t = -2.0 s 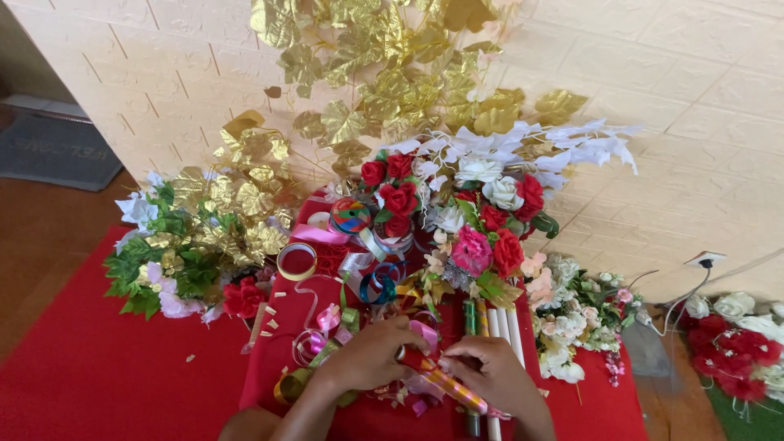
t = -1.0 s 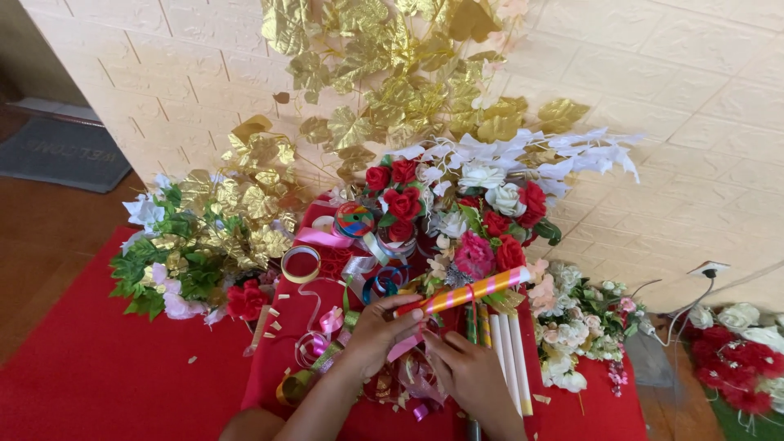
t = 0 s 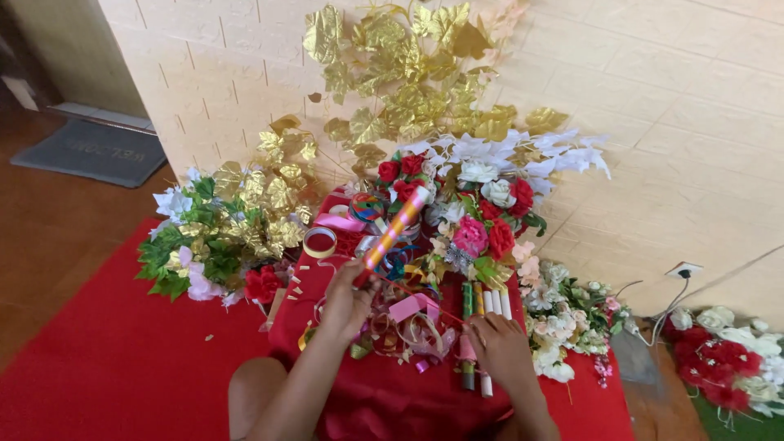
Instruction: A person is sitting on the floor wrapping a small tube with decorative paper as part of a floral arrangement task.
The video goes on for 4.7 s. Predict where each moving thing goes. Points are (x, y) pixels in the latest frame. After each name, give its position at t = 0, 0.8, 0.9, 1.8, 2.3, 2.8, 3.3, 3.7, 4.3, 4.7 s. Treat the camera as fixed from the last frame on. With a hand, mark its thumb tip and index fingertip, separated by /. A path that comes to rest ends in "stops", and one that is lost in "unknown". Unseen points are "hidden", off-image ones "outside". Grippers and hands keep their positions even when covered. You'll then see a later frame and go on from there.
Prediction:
orange and pink striped paper tube: (392, 235) (448, 317) (447, 318) (459, 336) (455, 400) (438, 392) (439, 348) (441, 333) (443, 329) (422, 326)
red yarn: (443, 314) (400, 331) (400, 333) (406, 347) (413, 367) (408, 362) (406, 351) (403, 346) (415, 359) (428, 354)
left hand: (360, 265)/(364, 262) (408, 329)/(410, 322) (407, 330)/(409, 323) (407, 346)/(415, 336) (409, 372)/(414, 362) (407, 376)/(404, 361) (405, 354)/(397, 347) (408, 346)/(399, 343) (405, 361)/(417, 351) (416, 373)/(425, 354)
right hand: (467, 328)/(467, 323) (414, 347)/(412, 325) (415, 345)/(413, 327) (424, 353)/(415, 347) (429, 345)/(428, 349) (417, 357)/(414, 356) (416, 374)/(410, 361) (419, 369)/(414, 358) (424, 376)/(419, 369) (423, 378)/(422, 369)

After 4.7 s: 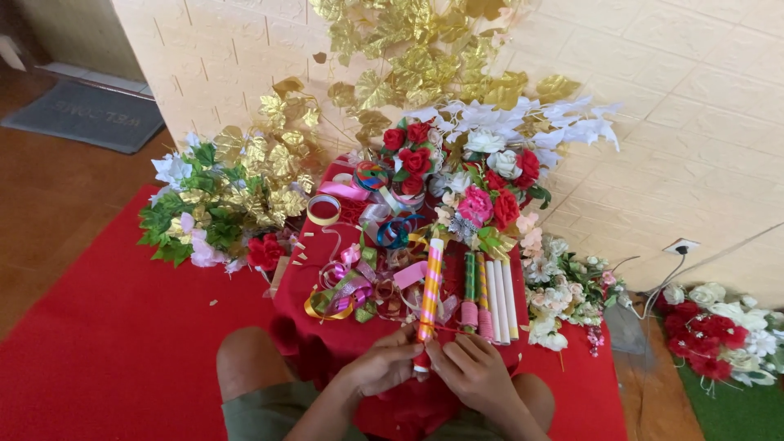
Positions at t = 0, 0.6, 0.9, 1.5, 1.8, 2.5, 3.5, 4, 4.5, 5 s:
orange and pink striped paper tube: (430, 303) (436, 304) (384, 267) (391, 216) (449, 254) (445, 268) (438, 238) (435, 241) (443, 242) (462, 274)
red yarn: (436, 330) (440, 336) (428, 323) (433, 285) (445, 275) (422, 271) (407, 262) (404, 270) (409, 273) (414, 287)
left hand: (423, 348)/(432, 330) (421, 344)/(426, 345) (379, 312)/(381, 287) (380, 261)/(383, 244) (420, 282)/(420, 271) (411, 288)/(414, 278) (416, 265)/(412, 257) (413, 268)/(410, 260) (419, 266)/(416, 260) (421, 277)/(431, 270)
right hand: (431, 353)/(430, 344) (434, 352)/(438, 348) (470, 332)/(481, 333) (489, 286)/(494, 304) (463, 275)/(465, 268) (429, 277)/(422, 271) (413, 274)/(414, 258) (418, 281)/(413, 275) (426, 276)/(417, 276) (436, 288)/(433, 281)

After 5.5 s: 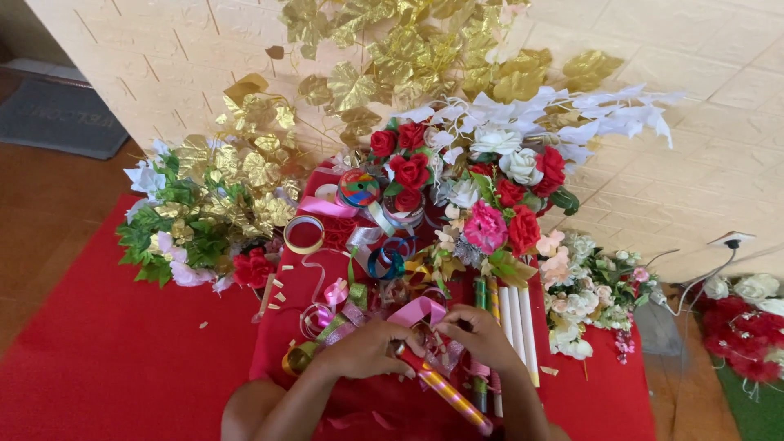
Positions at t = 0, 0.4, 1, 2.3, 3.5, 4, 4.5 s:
orange and pink striped paper tube: (442, 387) (438, 356) (441, 317) (464, 358) (430, 304) (446, 284) (467, 340)
red yarn: (413, 359) (415, 339) (411, 314) (408, 329) (401, 305) (400, 295) (414, 320)
left hand: (413, 373)/(424, 357) (412, 348)/(423, 333) (411, 324)/(414, 300) (403, 341)/(408, 323) (402, 313)/(400, 295) (405, 304)/(400, 286) (411, 334)/(414, 315)
right hand: (439, 325)/(437, 331) (440, 333)/(436, 330) (424, 348)/(426, 334) (438, 340)/(437, 319) (420, 338)/(420, 328) (418, 332)/(414, 322) (441, 334)/(442, 323)

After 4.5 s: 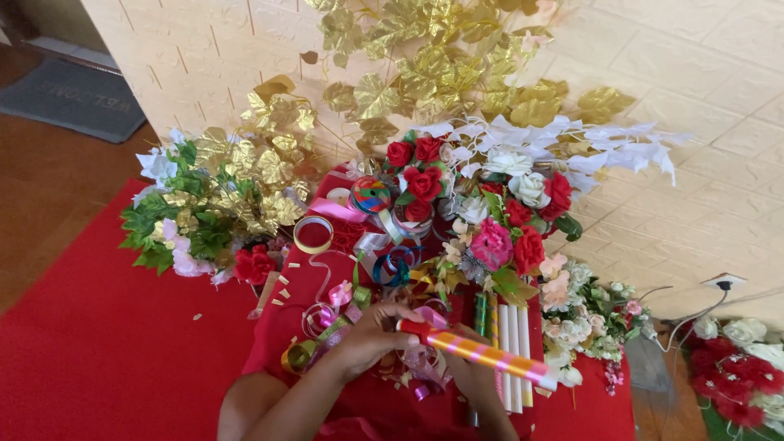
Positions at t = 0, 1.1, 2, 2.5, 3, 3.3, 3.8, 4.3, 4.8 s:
orange and pink striped paper tube: (473, 352) (447, 325) (475, 322) (448, 404) (455, 395) (453, 387) (452, 324) (465, 301) (475, 320)
red yarn: (416, 330) (419, 322) (422, 323) (420, 373) (421, 363) (422, 363) (421, 327) (421, 318) (427, 335)
left hand: (418, 341)/(421, 323) (421, 334)/(422, 316) (426, 331)/(428, 313) (417, 382)/(431, 366) (424, 375)/(430, 361) (422, 374)/(429, 359) (430, 338)/(423, 326) (423, 323)/(420, 311) (423, 331)/(431, 326)
right hand: (442, 346)/(443, 336) (436, 343)/(433, 331) (441, 339)/(436, 327) (439, 357)/(438, 363) (440, 358)/(437, 363) (445, 361)/(438, 359) (440, 340)/(438, 328) (441, 333)/(436, 322) (449, 340)/(446, 327)

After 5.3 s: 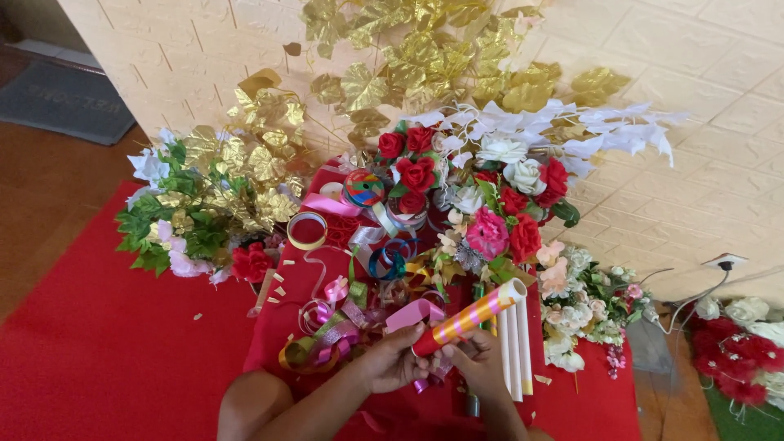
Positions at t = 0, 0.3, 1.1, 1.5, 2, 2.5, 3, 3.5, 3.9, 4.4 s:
orange and pink striped paper tube: (467, 318) (463, 311) (459, 291) (459, 291) (444, 297) (436, 295) (429, 298) (431, 296) (441, 304) (440, 305)
left hand: (423, 328)/(445, 336) (423, 325)/(443, 337) (439, 342)/(439, 314) (440, 343)/(438, 310) (426, 320)/(429, 316) (429, 326)/(436, 316) (422, 320)/(433, 312) (426, 327)/(433, 316) (434, 335)/(441, 330) (434, 333)/(444, 333)
right hand: (445, 347)/(443, 338) (443, 344)/(445, 341) (441, 327)/(442, 329) (442, 325)/(442, 327) (431, 334)/(435, 337) (428, 339)/(428, 333) (437, 334)/(433, 331) (440, 331)/(436, 330) (435, 336)/(439, 326) (443, 329)/(444, 330)

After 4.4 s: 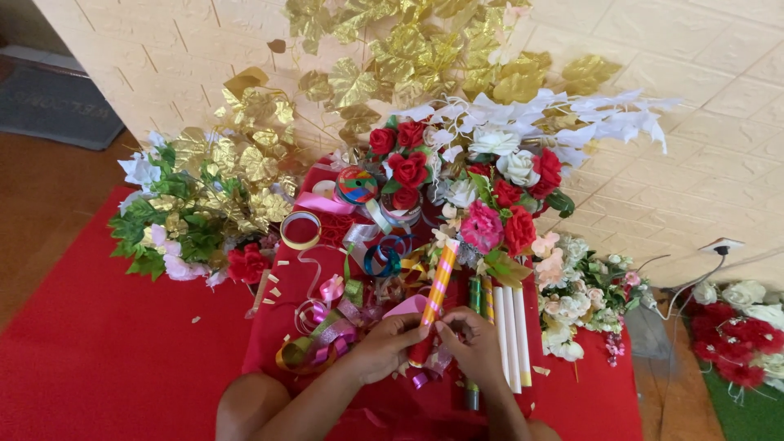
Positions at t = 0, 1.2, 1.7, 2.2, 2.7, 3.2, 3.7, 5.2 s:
orange and pink striped paper tube: (435, 300) (437, 299) (440, 317) (441, 317) (437, 313) (440, 309) (438, 297) (434, 294)
left hand: (429, 328)/(440, 328) (429, 334)/(433, 316) (429, 339)/(429, 324) (426, 336)/(430, 326) (425, 335)/(426, 321) (430, 336)/(430, 322) (431, 332)/(419, 328) (426, 328)/(418, 325)
right hand: (438, 324)/(440, 325) (433, 345)/(429, 329) (433, 360)/(432, 346) (436, 350)/(435, 346) (432, 349)/(434, 345) (435, 345)/(450, 351) (438, 331)/(439, 317) (432, 338)/(440, 325)

